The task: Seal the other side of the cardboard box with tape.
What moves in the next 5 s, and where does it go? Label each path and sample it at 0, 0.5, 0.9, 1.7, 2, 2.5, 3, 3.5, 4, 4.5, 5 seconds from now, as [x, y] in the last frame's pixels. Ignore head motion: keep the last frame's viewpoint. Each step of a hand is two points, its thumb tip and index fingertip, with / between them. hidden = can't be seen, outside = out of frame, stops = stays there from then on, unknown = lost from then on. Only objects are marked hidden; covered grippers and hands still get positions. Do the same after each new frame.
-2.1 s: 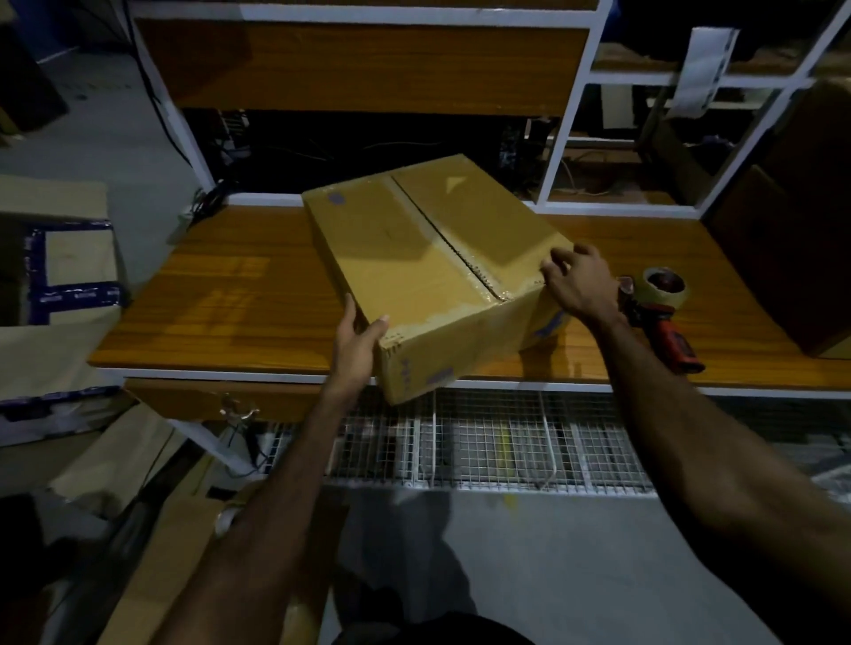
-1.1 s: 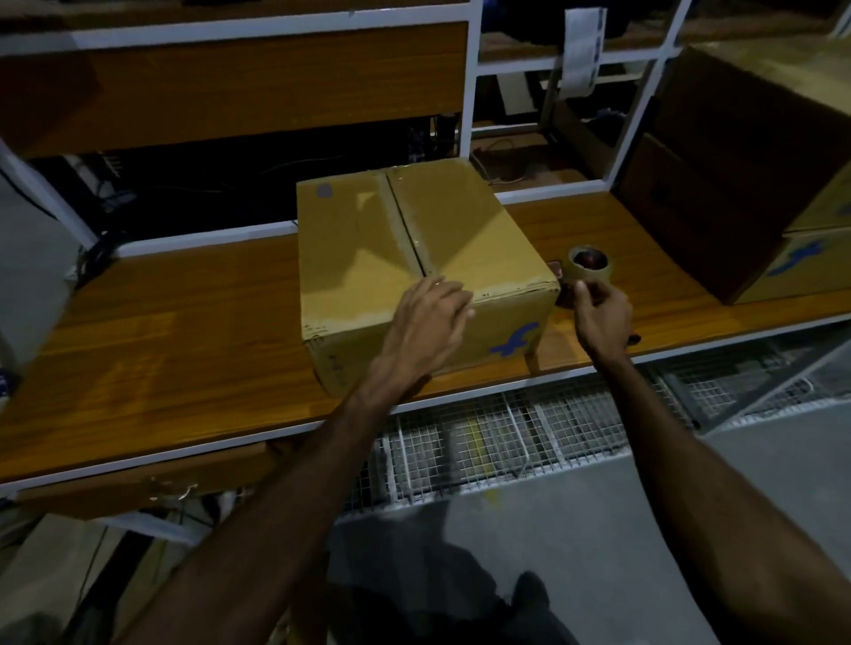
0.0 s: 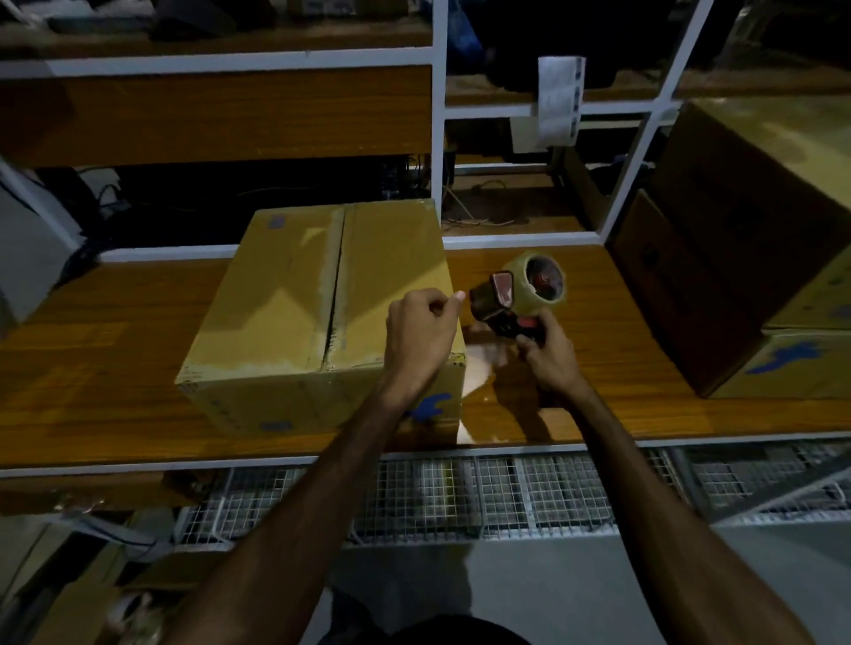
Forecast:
red tape dispenser with tape roll: [519, 301] [501, 254] [443, 229] [253, 283] [203, 304] [224, 296] [253, 310] [253, 309] [255, 306] [245, 311] [435, 290]
left hand: [461, 291]/[456, 323] [447, 291]/[457, 317] [365, 309]/[400, 309] [197, 347]/[192, 352] [165, 371]/[158, 372] [141, 392]/[136, 403] [193, 407]/[188, 423] [207, 401]/[205, 425] [220, 402]/[191, 357] [207, 385]/[211, 368] [203, 389]/[203, 369]
right hand: [522, 339]/[521, 314] [498, 304]/[496, 284] [444, 286]/[440, 259] [289, 333]/[271, 305] [254, 348]/[226, 319] [269, 335]/[245, 307] [278, 360]/[266, 320] [275, 359]/[271, 324] [276, 357]/[274, 323] [273, 357]/[269, 324] [463, 339]/[453, 304]

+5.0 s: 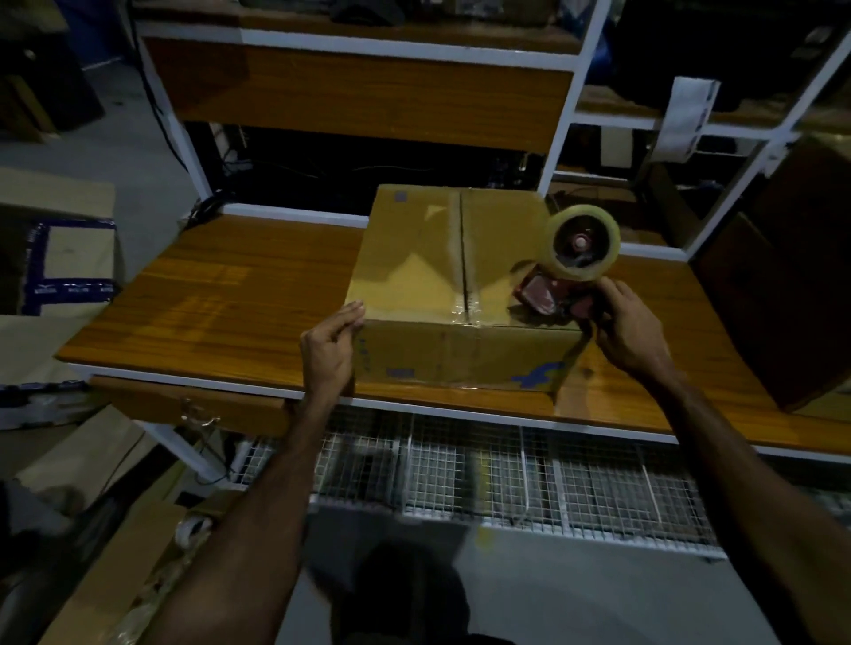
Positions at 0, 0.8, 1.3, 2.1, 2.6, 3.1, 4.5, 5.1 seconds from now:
red tape dispenser with tape roll: [569, 270] [616, 287] [636, 288] [621, 335] [643, 334] [635, 343] [641, 353] [641, 353]
left hand: [357, 325]/[360, 308] [552, 339]/[548, 319] [534, 338]/[540, 319] [540, 337]/[541, 318] stops
right hand: [588, 317]/[584, 284] [627, 338]/[622, 313] [658, 336]/[654, 307] [666, 379]/[651, 345] [651, 379]/[659, 348] [635, 380]/[647, 350] [572, 362]/[569, 367] [576, 354]/[584, 358]

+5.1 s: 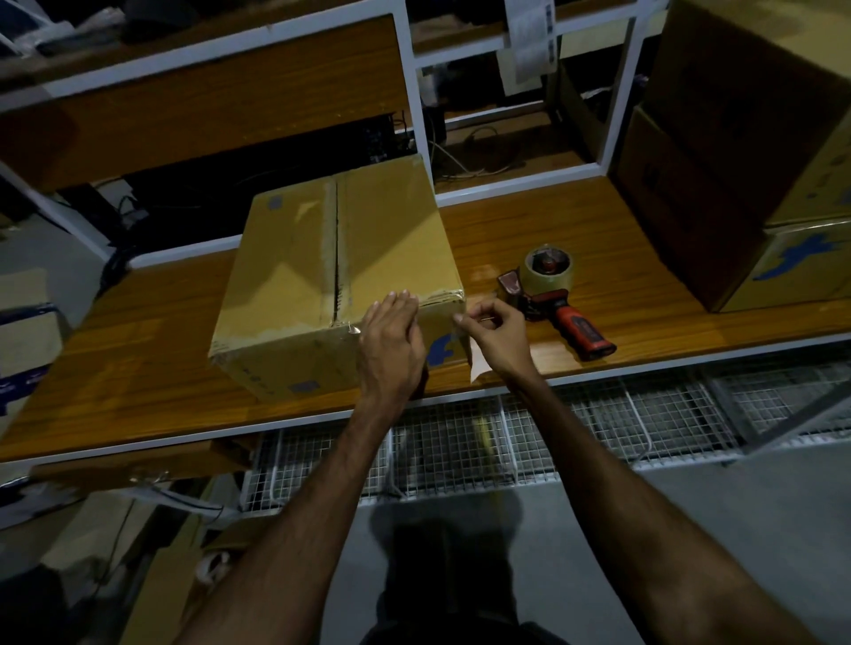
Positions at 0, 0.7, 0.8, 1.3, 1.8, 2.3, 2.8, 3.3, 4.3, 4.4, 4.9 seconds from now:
left hand: [410, 321]/[410, 296] [409, 323]/[409, 294] [408, 324]/[409, 294] [408, 330]/[410, 293] [401, 334]/[398, 290] [192, 393]/[188, 343] [226, 371]/[218, 343] [219, 364]/[228, 351] [223, 356]/[213, 358] [222, 358]/[207, 357] [231, 359]/[236, 348]
right hand: [459, 321]/[470, 322] [461, 311]/[472, 308] [473, 307]/[474, 304] [448, 308]/[462, 299] [474, 329]/[460, 298] [384, 295]/[363, 289] [269, 324]/[266, 326] [257, 339]/[274, 333] [340, 329]/[349, 320] [366, 327]/[376, 317] [437, 337]/[429, 304]

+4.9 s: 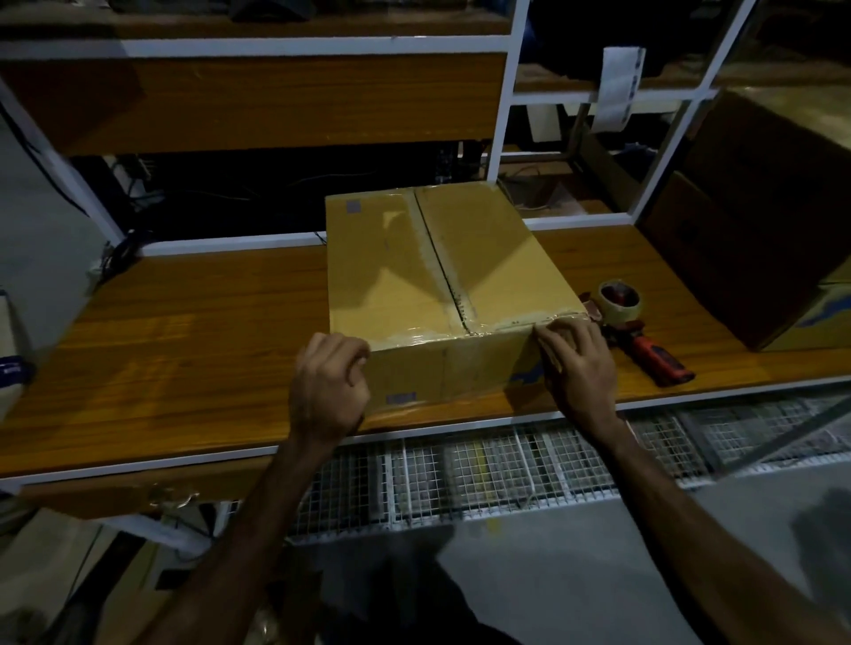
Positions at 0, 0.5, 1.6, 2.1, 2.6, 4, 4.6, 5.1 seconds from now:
left hand: [349, 364]/[362, 352] [535, 323]/[520, 310] [467, 327]/[471, 309] [355, 352]/[359, 329] [343, 357]/[348, 329] [446, 281]/[445, 260] [423, 191]/[415, 186] [417, 193]/[408, 213]
right hand: [550, 356]/[549, 323] [565, 356]/[564, 343] [507, 323]/[505, 309] [523, 324]/[518, 299] [545, 350]/[544, 300] [480, 321]/[465, 331] [453, 276]/[452, 284] [428, 205]/[427, 193]

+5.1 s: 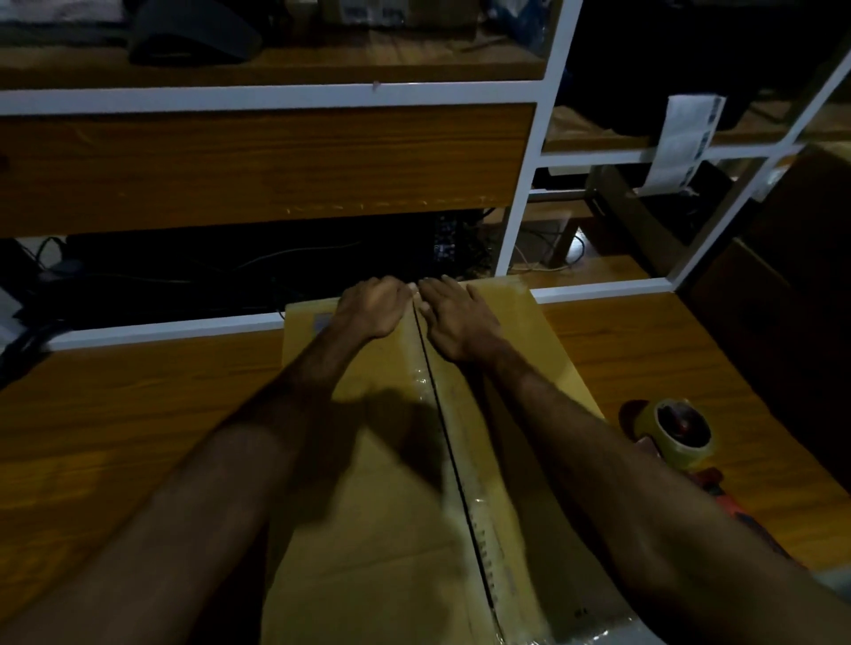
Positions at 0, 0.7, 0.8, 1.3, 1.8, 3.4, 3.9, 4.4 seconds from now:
brown cardboard box: [449, 465] [453, 479] [455, 482] [490, 539] outside hidden outside outside
left hand: [411, 283]/[399, 305] [329, 362]/[278, 325] [318, 431]/[275, 386] outside/[299, 631] outside outside outside outside
right hand: [426, 304]/[424, 281] [547, 370]/[553, 334] [568, 413]/[582, 364] [672, 584]/[625, 521] outside unknown

